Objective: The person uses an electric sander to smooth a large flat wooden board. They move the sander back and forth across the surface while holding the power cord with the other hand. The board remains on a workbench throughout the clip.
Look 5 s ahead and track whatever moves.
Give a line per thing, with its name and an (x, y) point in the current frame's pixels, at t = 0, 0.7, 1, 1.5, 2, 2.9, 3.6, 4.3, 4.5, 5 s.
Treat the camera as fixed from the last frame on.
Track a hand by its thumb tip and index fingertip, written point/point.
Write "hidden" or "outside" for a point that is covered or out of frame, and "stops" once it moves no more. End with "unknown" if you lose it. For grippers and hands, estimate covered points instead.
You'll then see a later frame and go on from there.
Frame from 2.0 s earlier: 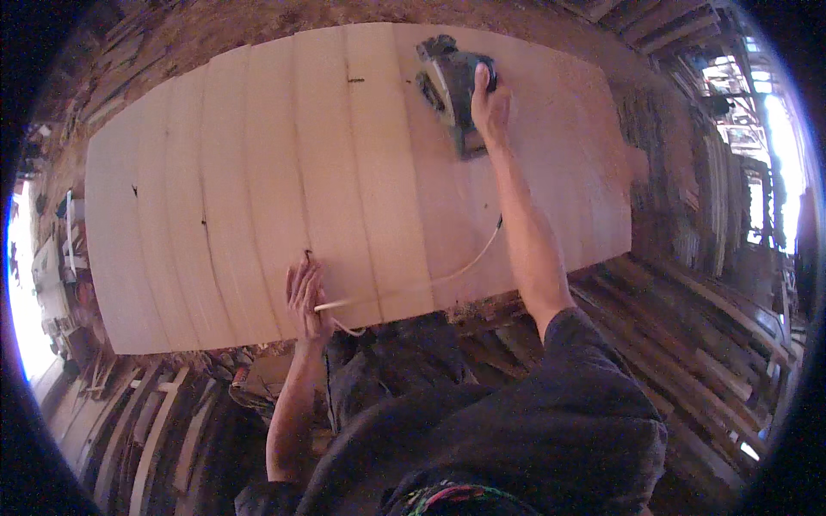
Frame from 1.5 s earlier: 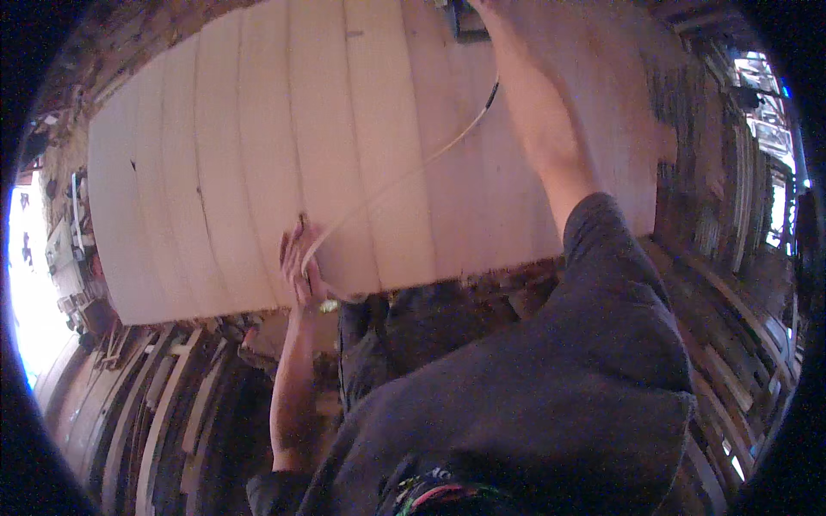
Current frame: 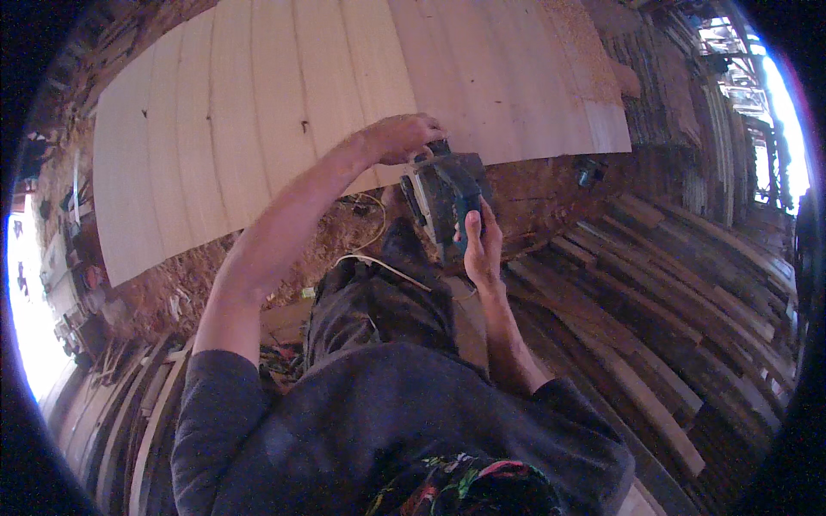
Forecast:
dark green electric sander: (447, 196) (440, 161) (412, 96) (399, 29) outside (433, 223) outside (369, 13) (383, 109) (381, 181)
white power cord: (385, 266) (394, 269) (383, 236) (429, 183) (450, 121) (371, 248) (420, 134) (421, 200) (350, 224) (336, 260)
left hand: (427, 159)/(446, 136) (340, 125)/(320, 107) (170, 209)/(150, 233) (164, 237)/(179, 245) (177, 270)/(171, 286) (176, 242)/(160, 246) (164, 266)/(169, 277) (180, 261)/(161, 259) (198, 237)/(175, 233) (190, 240)/(171, 246)
right hand: (470, 210)/(472, 190) (464, 173)/(463, 162) (438, 89)/(434, 96) (423, 4)/(424, 13) outside (462, 240)/(455, 235) outside outside (404, 90)/(406, 103) (395, 186)/(398, 194)

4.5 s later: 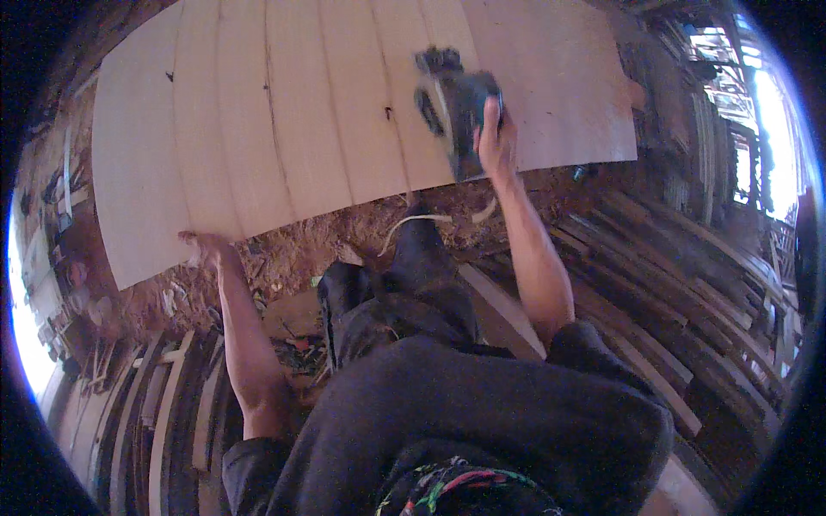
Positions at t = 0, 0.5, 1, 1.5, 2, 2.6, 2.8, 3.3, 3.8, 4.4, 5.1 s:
dark green electric sander: (458, 110) (455, 179) (421, 47) outside outside (421, 158) (414, 208) (379, 73) outside outside (387, 161)
white power cord: (419, 218) (406, 254) (413, 199) (454, 143) (471, 124) (388, 230) (357, 224) (421, 183) (418, 133) (410, 159) (348, 240)
left hand: (201, 232)/(176, 230) (194, 237)/(171, 245) (200, 247)/(183, 246) (211, 271)/(190, 272) (206, 279)/(187, 285) (207, 235)/(189, 234) (208, 232)/(192, 227) (213, 248)/(193, 247) (201, 264)/(194, 286) (215, 251)/(195, 265) (216, 234)/(194, 243)
right hand: (489, 98)/(477, 107) (476, 186)/(466, 191) (450, 25)/(448, 46) outside outside (456, 163)/(445, 167) (451, 225)/(440, 231) (417, 64)/(416, 79) outside outside (427, 176)/(423, 182)

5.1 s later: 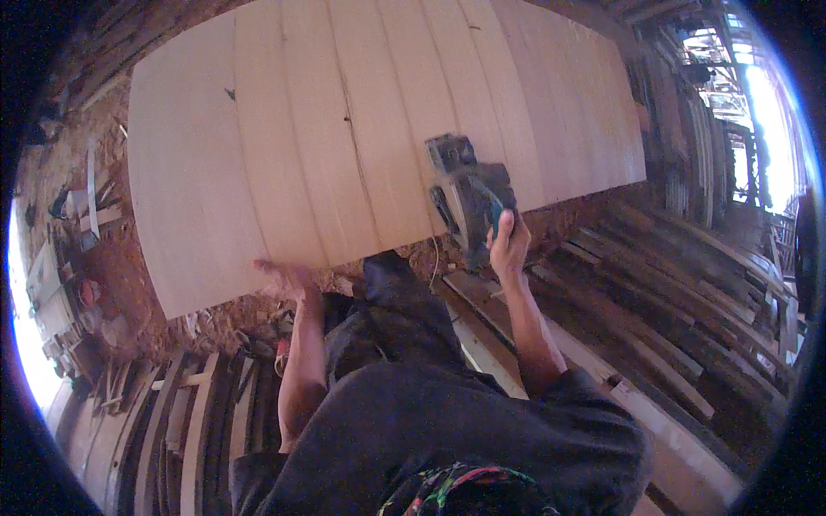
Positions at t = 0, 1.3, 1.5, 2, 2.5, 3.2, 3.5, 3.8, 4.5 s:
dark green electric sander: (471, 197) (455, 206) (454, 264) (426, 139) outside (422, 145) (445, 267) (430, 175) outside
white power cord: (434, 264) (427, 265) (460, 362) (450, 255) (456, 154) (409, 251) (395, 278) (449, 279) (460, 161)
left hand: (283, 251)/(257, 259) (184, 281)/(159, 310) (159, 261)/(151, 271) (155, 252)/(169, 274) (159, 269)/(174, 287) (157, 251)/(169, 260) (157, 247)/(161, 251) (157, 250)/(165, 254) (154, 264)/(171, 278)
right hand: (507, 213)/(498, 216) (484, 214)/(473, 216) (486, 290)/(475, 287) (457, 133)/(452, 147) outside (449, 140)/(451, 138) (475, 294)/(470, 286) (464, 181)/(464, 181) outside

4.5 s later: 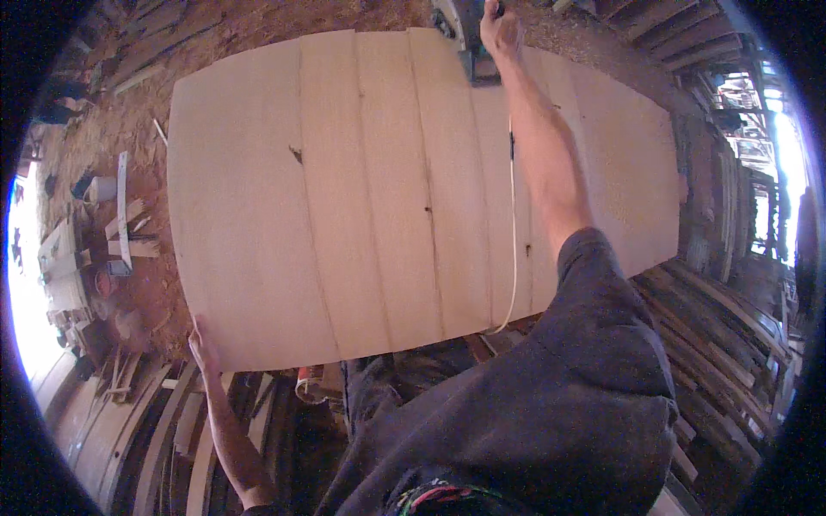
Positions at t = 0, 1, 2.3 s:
dark green electric sander: (465, 32) (529, 273) (469, 335)
white power cord: (514, 239) (513, 359) (466, 435)
left hand: (193, 316)/(210, 325) (193, 308)/(208, 320) (199, 295)/(207, 299)
right hand: (485, 3)/(498, 13) (557, 286)/(550, 280) (494, 353)/(490, 342)

